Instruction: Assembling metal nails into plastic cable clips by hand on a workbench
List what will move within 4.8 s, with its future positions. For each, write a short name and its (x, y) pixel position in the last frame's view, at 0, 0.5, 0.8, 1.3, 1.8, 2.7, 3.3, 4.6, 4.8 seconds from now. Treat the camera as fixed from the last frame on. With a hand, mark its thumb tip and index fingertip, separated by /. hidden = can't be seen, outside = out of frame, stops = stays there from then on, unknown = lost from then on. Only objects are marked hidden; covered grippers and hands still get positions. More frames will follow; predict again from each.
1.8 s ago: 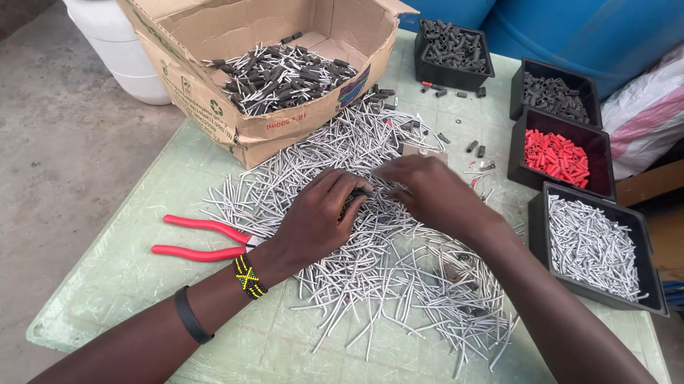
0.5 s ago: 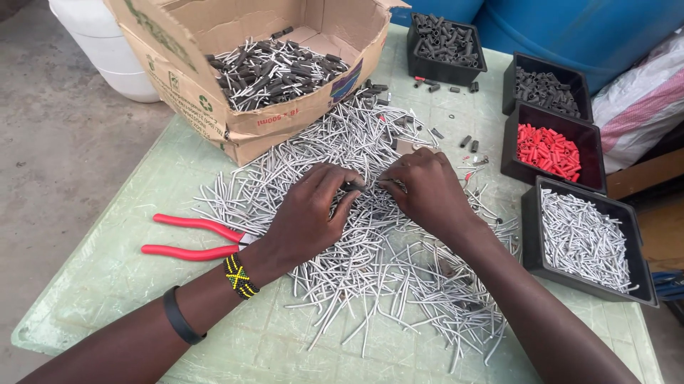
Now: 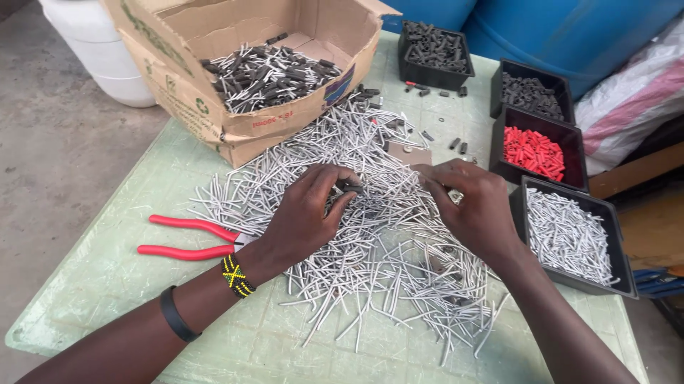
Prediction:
small black plastic sleeve: (354, 189) (416, 213) (416, 216) (413, 215) (412, 216) (420, 234) (439, 245) (431, 283) (434, 286)
thin silver metal nail: (421, 178) (464, 216) (451, 224) (450, 231) (435, 229) (428, 242) (422, 234) hidden hidden
left hand: (354, 188)/(356, 174) (414, 216)/(409, 193) (415, 222)/(407, 202) (412, 220)/(404, 207) (410, 220)/(398, 210) (417, 238)/(400, 226) (439, 250)/(429, 233) (350, 125)/(357, 123) (354, 122)/(362, 125)
right hand: (424, 180)/(415, 173) (470, 223)/(481, 211) (462, 232)/(475, 219) (462, 240)/(475, 229) (451, 247)/(455, 234) (433, 252)/(430, 248) (437, 262)/(433, 258) (408, 282)/(398, 269) (407, 283)/(394, 272)

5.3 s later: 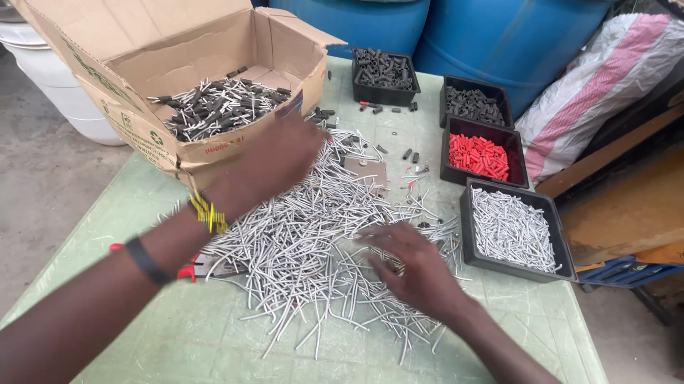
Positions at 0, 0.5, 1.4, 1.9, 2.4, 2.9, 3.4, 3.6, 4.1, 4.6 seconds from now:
handful of black plastic sleeves: hidden (410, 80) (407, 138) (400, 269) (409, 275) (410, 268) (415, 249) (418, 247) (410, 243) (409, 235)
left hand: (297, 148)/(315, 139) (316, 210)/(318, 203) (301, 196)/(317, 179) (310, 204)/(331, 197) (328, 208)/(344, 196) (319, 197)/(337, 193) (331, 204)/(337, 203) (326, 199)/(334, 197) (324, 200)/(335, 191) (366, 189)/(363, 187)
right hand: (363, 258)/(354, 240) (407, 86)/(401, 75) (399, 133)/(403, 144) (405, 264)/(391, 273) (402, 274)/(394, 278) (402, 268)/(389, 275) (410, 266)/(408, 258) (409, 263)/(411, 256) (409, 241)/(407, 261) (417, 235)/(394, 232)

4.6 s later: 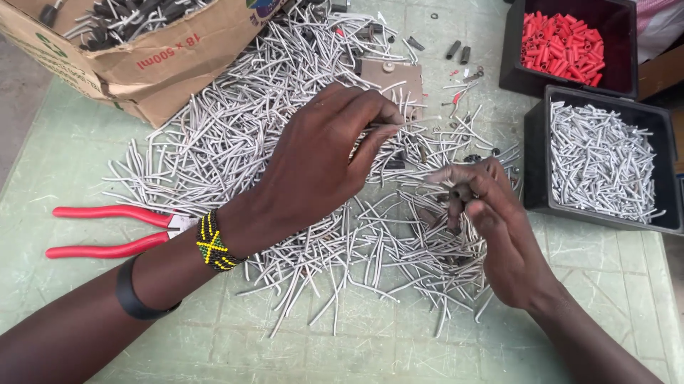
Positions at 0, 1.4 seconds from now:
handful of black plastic sleeves: (460, 195) (446, 187)
thin silver metal nail: (393, 126) (424, 197)
left hand: (396, 126)/(391, 123) (421, 214)/(394, 223)
right hand: (477, 201)/(434, 185) (437, 190)/(443, 187)

